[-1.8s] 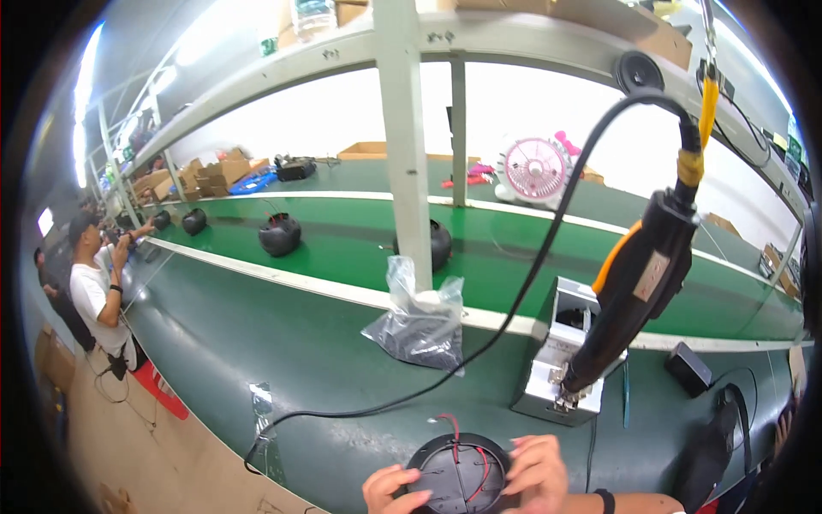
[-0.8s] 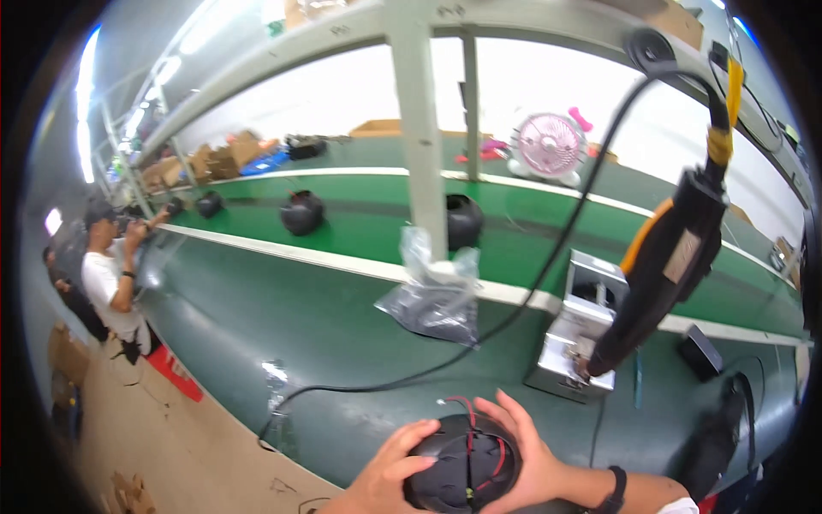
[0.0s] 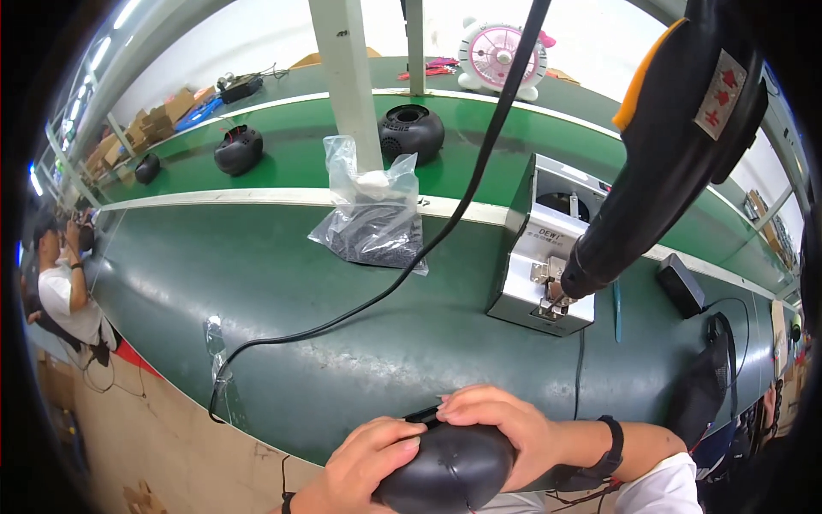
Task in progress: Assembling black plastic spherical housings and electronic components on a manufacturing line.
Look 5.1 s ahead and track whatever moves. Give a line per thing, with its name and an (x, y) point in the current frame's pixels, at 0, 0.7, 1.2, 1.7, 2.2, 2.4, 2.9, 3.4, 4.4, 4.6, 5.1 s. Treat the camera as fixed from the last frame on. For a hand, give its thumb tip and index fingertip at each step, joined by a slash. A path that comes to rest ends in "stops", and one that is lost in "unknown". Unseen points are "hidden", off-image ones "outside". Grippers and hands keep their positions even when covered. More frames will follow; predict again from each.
black and orange electric screwdriver: (668, 141) (668, 141) (668, 141) (668, 141) (668, 141) (551, 145) outside (598, 265) (522, 275) (519, 275) (381, 151)
black housing half with speaker and red wires: (462, 465) (473, 477) (471, 466) (480, 440) (521, 420) (524, 424) (520, 400) (524, 421) (533, 408) (538, 411) (531, 413)
empty black housing half shell: (417, 475) (416, 484) (410, 473) (408, 433) (461, 410) (462, 411) (452, 387) (463, 413) (485, 419) (490, 422) (472, 398)
left hand: (435, 490)/(417, 444) (436, 511)/(416, 455) (433, 496)/(411, 431) (445, 455)/(380, 431) (492, 483)/(468, 321) (646, 266)/(554, 125) unknown
right hand: (467, 494)/(449, 416) (472, 503)/(458, 426) (472, 495)/(453, 409) (473, 460)/(486, 418) (504, 469)/(513, 364) (501, 482)/(524, 375) (491, 435)/(537, 336) (496, 453)/(538, 357) (513, 447)/(556, 353) (520, 445)/(565, 355) (503, 450)/(552, 359)

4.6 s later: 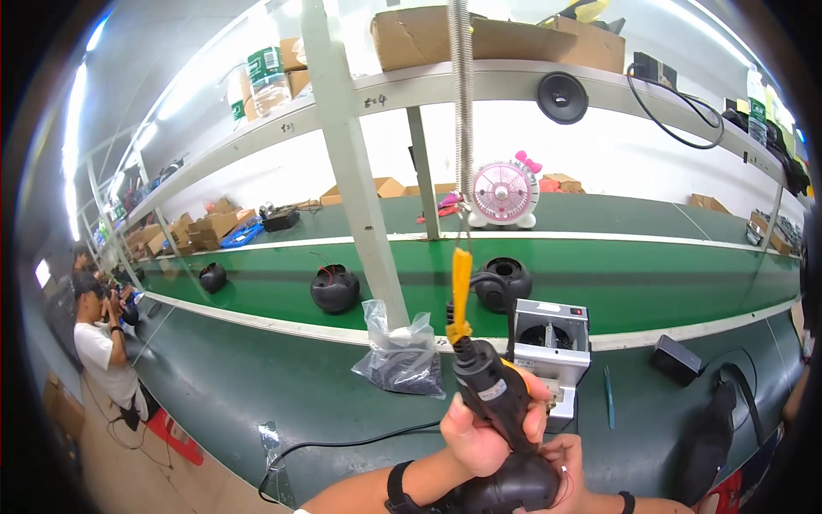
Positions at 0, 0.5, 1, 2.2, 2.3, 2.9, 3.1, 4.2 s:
black and orange electric screwdriver: (495, 392) (395, 343) (488, 260) stops
black housing half with speaker and red wires: (529, 486) (525, 486) (504, 498) (504, 505) (504, 504) (455, 512) (425, 509) (242, 400)
empty black housing half shell: (488, 495) (477, 480) (499, 451) (422, 441) stops
left hand: (447, 406)/(541, 394) (352, 350)/(480, 264) (434, 439)/(427, 398) outside outside/(417, 511) outside/(410, 492) outside/(377, 497) (263, 417)/(222, 401)
right hand: (516, 512)/(548, 442) outside/(535, 446) (530, 458)/(529, 434) (554, 461)/(514, 465) (555, 460)/(515, 471) outside/(512, 512) outside (499, 508)/(496, 500)

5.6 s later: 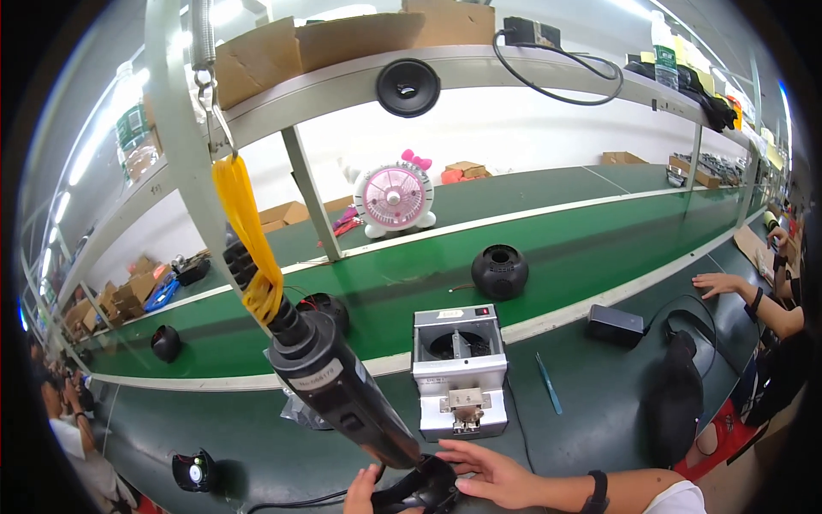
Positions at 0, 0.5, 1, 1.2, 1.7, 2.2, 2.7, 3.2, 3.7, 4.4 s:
black and orange electric screwdriver: (344, 392) (344, 392) (344, 392) (344, 392) (344, 392) (344, 392) (344, 392) (344, 392) (314, 335) (340, 289)
empty black housing half shell: (417, 488) (405, 507) (284, 465) (251, 448) (272, 431) (258, 427) stops
black spherical housing with red wires: (321, 315) (321, 315) (321, 315) (321, 315) (340, 321) (381, 252) (558, 477) (504, 473) (515, 504) (507, 507)
left hand: outside/(416, 508) outside outside (249, 462)/(241, 459) (245, 445)/(237, 445) outside/(271, 505) outside/(561, 471) (374, 498)/(268, 434) (358, 310)/(403, 299) (346, 322)/(410, 260)
right hand: (455, 485)/(442, 452) outside/(446, 504) (473, 317)/(481, 300) (379, 311)/(375, 270) (367, 338)/(329, 302) (422, 298)/(411, 206) outside/(565, 399) outside/(511, 450) outside/(534, 482) outside/(510, 480)

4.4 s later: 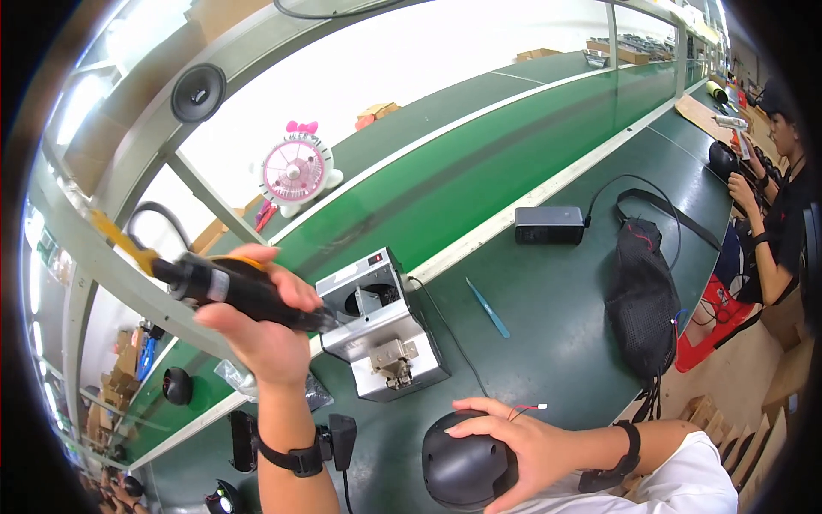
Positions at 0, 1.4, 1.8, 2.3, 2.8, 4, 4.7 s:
black and orange electric screwdriver: (244, 293) (295, 331) (303, 336) (240, 470) (309, 480) hidden (309, 420)
black spherical housing with red wires: (470, 460) hidden (462, 462) (464, 467) (462, 457) hidden (442, 431)
left hand: (177, 350)/(248, 256) (237, 354)/(324, 309) (243, 362)/(334, 314) outside/(277, 439) unknown

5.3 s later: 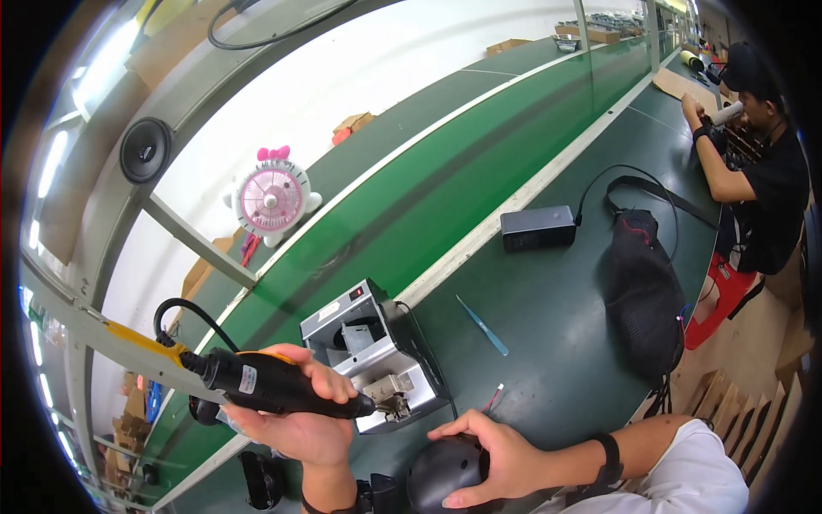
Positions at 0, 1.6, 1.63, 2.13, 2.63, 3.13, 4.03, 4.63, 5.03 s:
black and orange electric screwdriver: (283, 385) outside outside (336, 474) (288, 372) (208, 451) (377, 461) (240, 390) (293, 361)
left hand: (213, 410)/(295, 355) outside outside/(390, 511) outside/(327, 400) (227, 396)/(310, 343) (142, 438)/(222, 397) (298, 473)/(439, 444) (186, 429)/(291, 357) (236, 370)/(326, 332)
right hand: (448, 501)/(443, 437) (434, 500)/(443, 437) (435, 498)/(443, 436) outside/(441, 430) outside/(427, 467) outside/(416, 454) outside/(432, 444) outside/(434, 443) outside/(436, 454)

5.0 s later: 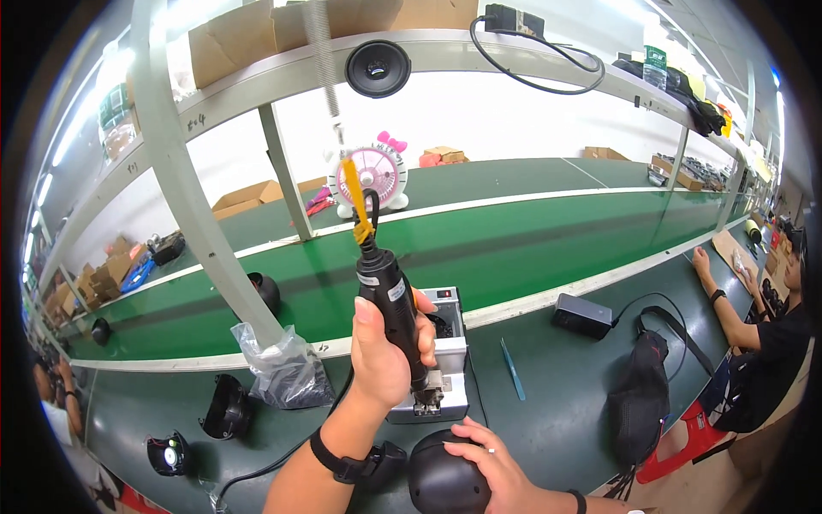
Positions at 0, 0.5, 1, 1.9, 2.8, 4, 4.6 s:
black and orange electric screwdriver: (392, 315) (402, 332) (392, 320) (361, 370) (241, 463) (151, 377) (151, 377)
black spherical housing with red wires: (450, 473) (452, 470) (454, 468) (458, 475) hidden (443, 248) (441, 258)
left hand: (343, 294)/(423, 307) (369, 323)/(435, 328) (358, 312)/(431, 314) (253, 355)/(440, 366) (321, 438)/(468, 479) (412, 437)/(403, 439) (417, 436)/(410, 437)
right hand: outside/(454, 449) outside/(462, 439) outside/(464, 435) (447, 511)/(465, 431) outside/(456, 481) (446, 230)/(446, 222) (362, 258)/(369, 223)

